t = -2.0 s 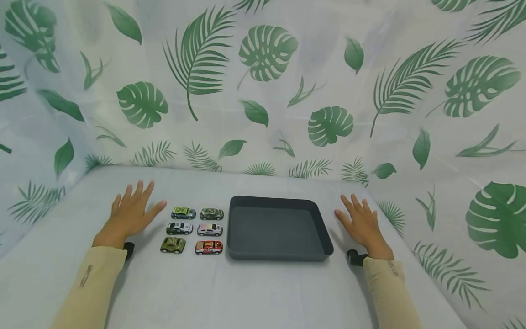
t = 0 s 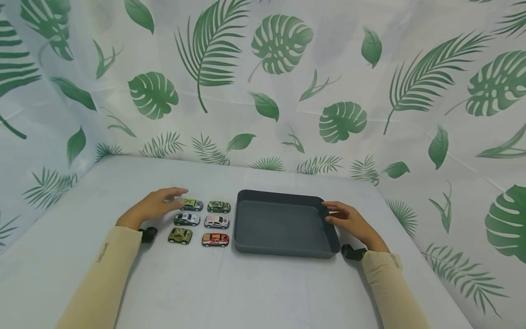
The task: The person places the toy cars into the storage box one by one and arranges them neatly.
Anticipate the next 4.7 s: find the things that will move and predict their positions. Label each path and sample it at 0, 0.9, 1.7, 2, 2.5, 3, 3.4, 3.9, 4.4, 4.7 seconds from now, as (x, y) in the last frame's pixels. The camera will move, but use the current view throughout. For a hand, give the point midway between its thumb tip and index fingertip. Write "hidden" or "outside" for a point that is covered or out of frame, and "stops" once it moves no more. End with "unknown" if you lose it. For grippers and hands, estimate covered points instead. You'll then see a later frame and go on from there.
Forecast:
lime green toy car: (192, 205) (192, 204) (191, 204) (191, 205) (192, 203) (194, 201) (195, 196) (198, 195) (201, 195) (206, 196)
left hand: (196, 196) (198, 201) (200, 205) (200, 205) (201, 204) (202, 201) (204, 196) (206, 195) (210, 195) (214, 195)

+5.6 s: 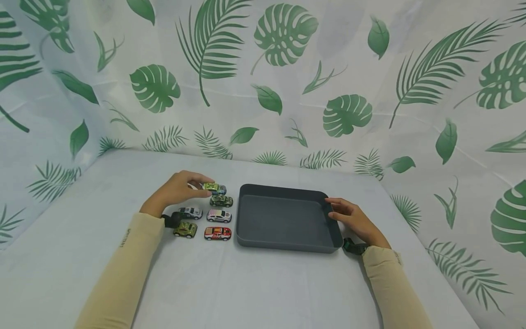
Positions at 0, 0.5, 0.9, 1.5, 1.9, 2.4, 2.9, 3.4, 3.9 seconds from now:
lime green toy car: (215, 188) (218, 189) (222, 189) (231, 187) (237, 187) (246, 186) (254, 186) (261, 185) (269, 187)
left hand: (222, 188) (225, 189) (229, 189) (238, 187) (245, 186) (254, 186) (262, 185) (269, 185) (276, 186)

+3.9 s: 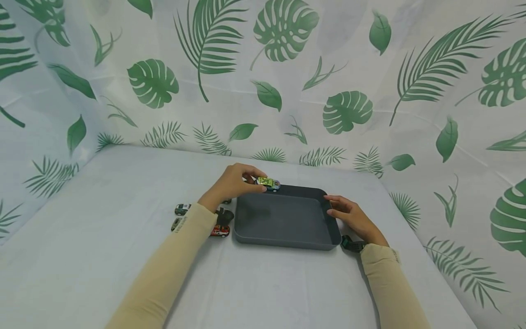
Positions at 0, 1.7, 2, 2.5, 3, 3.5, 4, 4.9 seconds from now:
lime green toy car: (268, 184) (290, 189) (293, 191) (298, 192) (303, 195) (307, 198) (308, 197) (308, 202)
left hand: (275, 183) (297, 189) (300, 190) (303, 192) (308, 194) (311, 197) stops

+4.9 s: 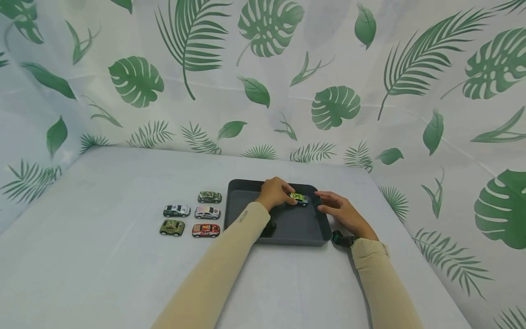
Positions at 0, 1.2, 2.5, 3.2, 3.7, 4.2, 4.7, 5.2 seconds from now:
left hand: (304, 197) (301, 198) (307, 193) (305, 192) (298, 191) (292, 190) (287, 193) (282, 194)

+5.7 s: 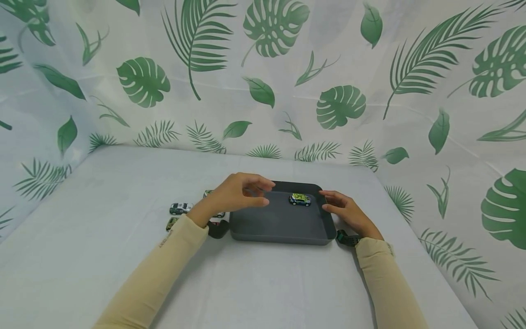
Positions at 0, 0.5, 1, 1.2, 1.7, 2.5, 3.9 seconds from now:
left hand: (280, 195) (269, 196) (255, 192) (250, 192) (237, 191) (217, 184) (197, 198)

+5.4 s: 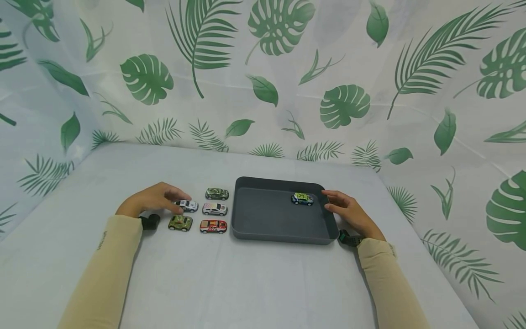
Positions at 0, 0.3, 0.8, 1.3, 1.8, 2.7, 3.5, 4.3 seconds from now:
white and dark green toy police car: (186, 206) (186, 203) (186, 195) (188, 187) (193, 183) (209, 182) (219, 186) (227, 191)
left hand: (197, 206) (197, 203) (197, 196) (200, 187) (203, 183) (218, 182) (229, 187) (238, 191)

